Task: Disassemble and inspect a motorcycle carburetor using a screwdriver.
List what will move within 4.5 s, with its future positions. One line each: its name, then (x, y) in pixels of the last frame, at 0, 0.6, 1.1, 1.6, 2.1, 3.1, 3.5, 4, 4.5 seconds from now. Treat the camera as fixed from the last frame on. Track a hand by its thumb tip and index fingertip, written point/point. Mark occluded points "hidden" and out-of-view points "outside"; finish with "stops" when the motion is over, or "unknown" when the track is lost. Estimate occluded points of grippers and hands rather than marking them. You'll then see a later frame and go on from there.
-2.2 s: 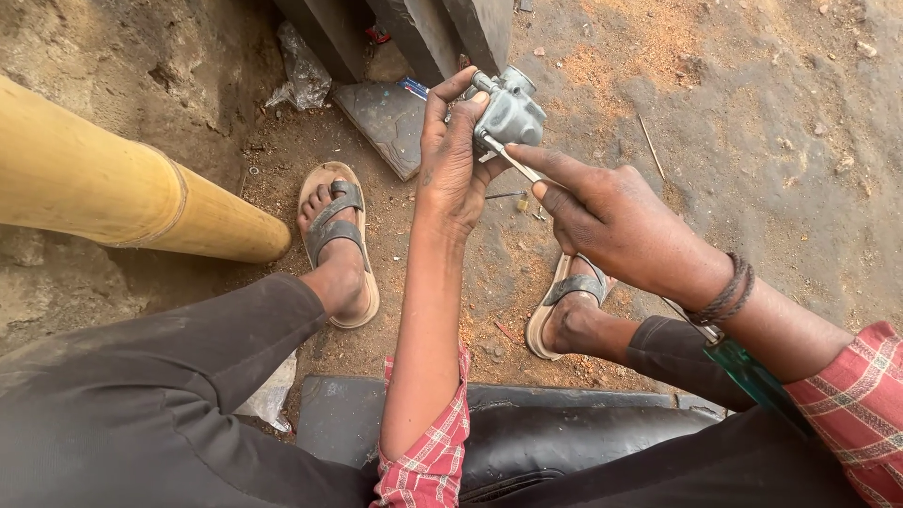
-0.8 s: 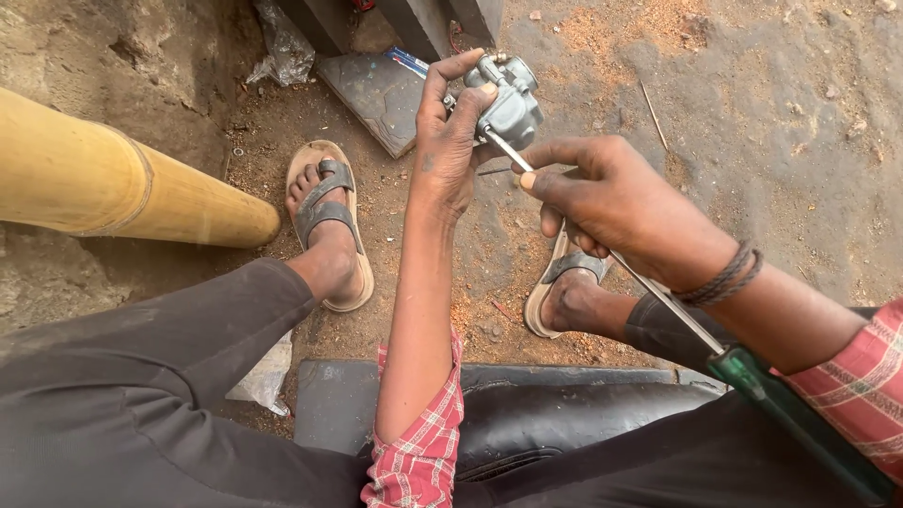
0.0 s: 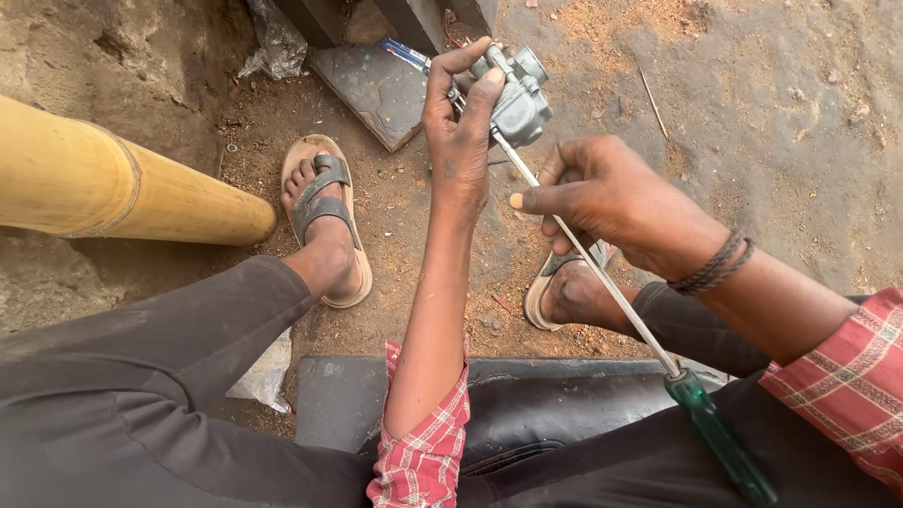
silver carburetor body: (508, 76) (516, 73) (528, 82) (537, 82) (540, 85) (548, 92) (551, 90) (550, 87) (557, 94)
square silver float bowl cover: (521, 116) (530, 115) (539, 123) (547, 128) (549, 130) (557, 136) (560, 136) stops
long green-handled screwdriver: (635, 320) (599, 332) (589, 333) (567, 334) (590, 329) (575, 335) (564, 337) (559, 335) (551, 340)
left hand: (495, 79)/(489, 53) (504, 83)/(497, 51) (521, 86)/(516, 55) (522, 93)/(519, 55) (523, 94)/(521, 58) (532, 97)/(531, 61) (530, 95)/(529, 60) (530, 95)/(530, 59) (535, 99)/(535, 67)
right hand: (525, 200)/(536, 207) (517, 203)/(524, 198) (531, 185)/(519, 202) (527, 188)/(506, 206) (529, 180)/(521, 207) (535, 194)/(515, 209) (521, 191)/(513, 199) (523, 197)/(518, 205) (526, 211)/(529, 215)

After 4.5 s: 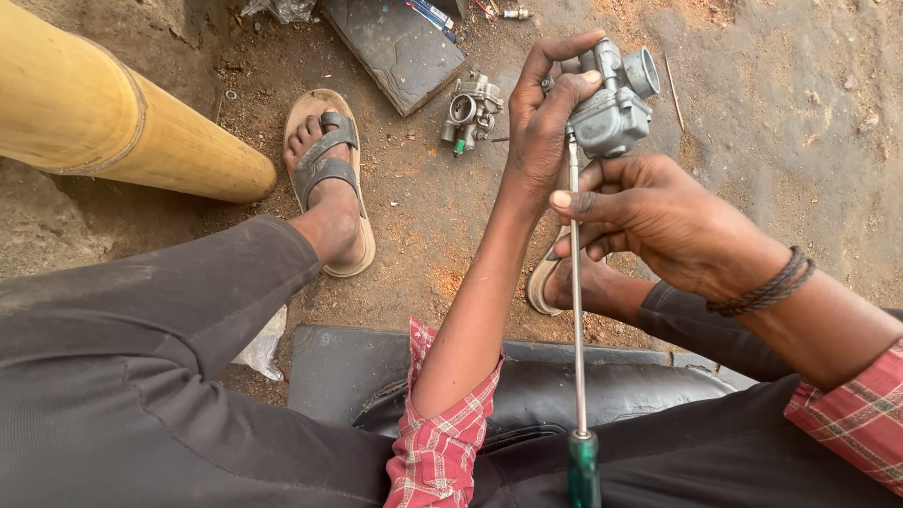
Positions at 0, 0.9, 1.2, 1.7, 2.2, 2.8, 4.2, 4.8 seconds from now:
silver carburetor body: (614, 78) (615, 76) (611, 76) (611, 81) (593, 75) (476, 63) (475, 106) (467, 113)
square silver float bowl cover: (614, 127) (616, 126) (612, 125) (611, 130) (594, 122) (496, 68) (507, 89) (494, 97)
long green-handled screwdriver: (578, 339) (581, 337) (571, 335) (565, 338) (562, 345) (491, 248) stops
left hand: (589, 80)/(594, 45) (589, 80)/(594, 45) (586, 80)/(590, 46) (588, 82)/(592, 52) (571, 84)/(569, 58) (462, 68)/(448, 55) (471, 115)/(446, 112) (465, 120)/(441, 120)
right hand: (568, 200)/(566, 205) (565, 196)/(549, 206) (574, 199)/(562, 204) (572, 185)/(547, 201) (554, 215)/(545, 239) (538, 198)/(534, 208) (501, 125)/(501, 127) (497, 132)/(497, 135)

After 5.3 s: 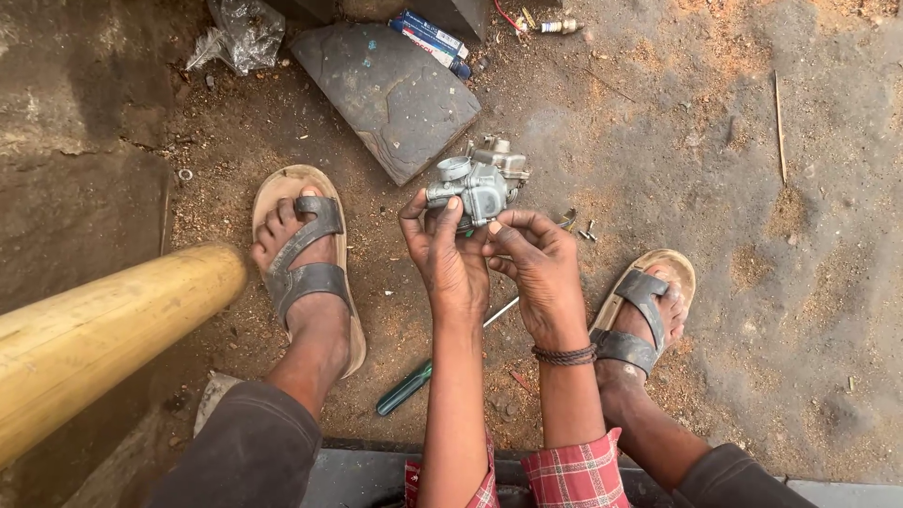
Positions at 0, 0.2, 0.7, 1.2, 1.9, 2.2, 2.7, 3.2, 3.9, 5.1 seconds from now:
silver carburetor body: (456, 188) (458, 187) (460, 196) (463, 205) (445, 221) (451, 225) (471, 216) (424, 237) (442, 229) (490, 221)
square silver float bowl cover: (485, 198) (487, 197) (510, 198) (587, 210) (583, 244) (587, 240) stops
left hand: (454, 204)/(425, 192) (454, 205)/(425, 193) (449, 207)/(420, 194) (435, 210)/(427, 192) (417, 227)/(438, 211) (417, 229)/(442, 211) (437, 233)/(431, 209) (400, 251)/(437, 226) (428, 249)/(455, 227) (456, 232)/(477, 205)
right hand: (499, 225)/(498, 219) (497, 226)/(497, 223) (519, 222)/(518, 221) (612, 231)/(609, 236) (621, 246)/(608, 250) (620, 245)/(621, 242) (541, 196)/(535, 186) (459, 249)/(459, 229) (458, 243)/(496, 203) (514, 229)/(512, 211)

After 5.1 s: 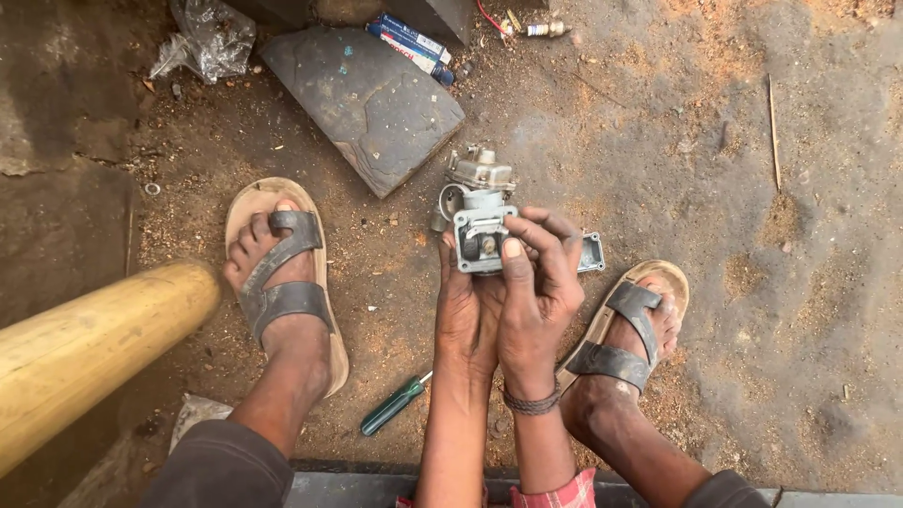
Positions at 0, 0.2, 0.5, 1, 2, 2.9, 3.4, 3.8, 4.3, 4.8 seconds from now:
silver carburetor body: (485, 234) (469, 239) (367, 259) (300, 279) (352, 286) (364, 290) (345, 281) (362, 281) (381, 275) (385, 278)
short red wire with copper ends: (487, 16) (487, 16) hidden hidden outside (485, 107) (531, 153) (483, 199) (419, 240) (431, 225)
left hand: (449, 245)/(471, 214) (433, 246)/(462, 214) (327, 263)/(368, 235) (245, 290)/(315, 259) (303, 236)/(285, 191) (290, 235)/(278, 205) (309, 277)/(349, 259) (322, 280)/(359, 260) (342, 279)/(409, 273) (346, 280)/(416, 261)
right hand: (511, 246)/(509, 225) (539, 239)/(535, 211) (628, 236)/(640, 229) (563, 264)/(566, 262) (511, 24)/(520, 8) (498, 170)/(487, 150) (523, 210)/(516, 197) (469, 252)/(461, 240) (413, 294)/(410, 281) (420, 283)/(412, 273)

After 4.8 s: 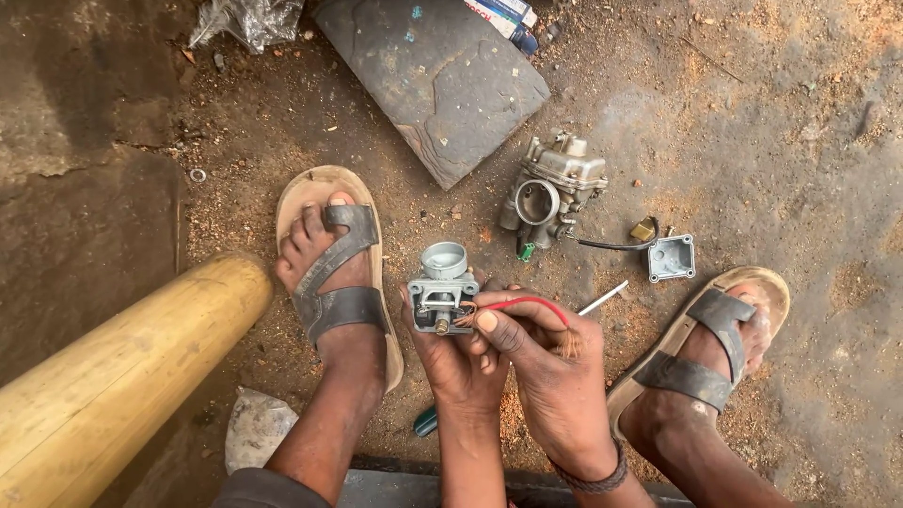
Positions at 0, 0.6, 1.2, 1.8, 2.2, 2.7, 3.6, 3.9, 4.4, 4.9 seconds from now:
silver carburetor body: (443, 294) (440, 296) (442, 298) (441, 298) (453, 294) (455, 298) (459, 299) (462, 298) (466, 294) (476, 292)
left hand: (400, 293)/(477, 278) (395, 297)/(474, 280) (401, 295)/(476, 282) (403, 300)/(474, 279) (406, 295)/(466, 273) (414, 300)/(459, 275) (415, 296)/(463, 271) (419, 296)/(459, 270) (420, 294)/(461, 273) (428, 289)/(448, 262)
right hand: (488, 320)/(478, 303) (488, 322)/(476, 307) (488, 322)/(478, 303) (483, 319)/(474, 305) (489, 316)/(481, 302) (493, 317)/(492, 308) (497, 320)/(491, 306) (501, 318)/(492, 305) (495, 312)/(494, 300) (499, 313)/(498, 293)

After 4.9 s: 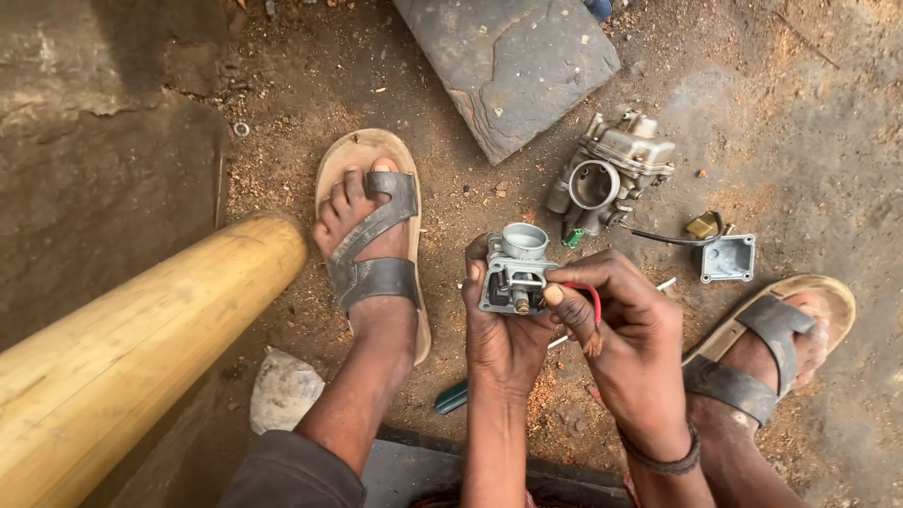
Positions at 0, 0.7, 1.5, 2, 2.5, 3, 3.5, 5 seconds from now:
silver carburetor body: (518, 274) (429, 278) (447, 271) (451, 269) (462, 268) (484, 266) (493, 264) (492, 260)
short red wire with copper ends: (588, 289) (852, 120) (654, 3) stops
thin dark metal wire: (806, 40) (806, 40) hidden hidden (855, 72) (629, 242) (583, 272) (589, 260)
left hand: (470, 265)/(490, 239) (402, 273)/(446, 251) (422, 264)/(460, 247) (423, 262)/(465, 243) (429, 256)/(477, 241) (449, 258)/(500, 248) (455, 260)/(497, 246) (459, 262)/(509, 253)
right hand: (547, 300)/(547, 278) (805, 159)/(811, 170) (774, 51)/(783, 40) (797, 53)/(801, 52) (812, 68)/(811, 39) (582, 247)/(582, 227) (545, 272)/(556, 258) (545, 257)/(555, 248)

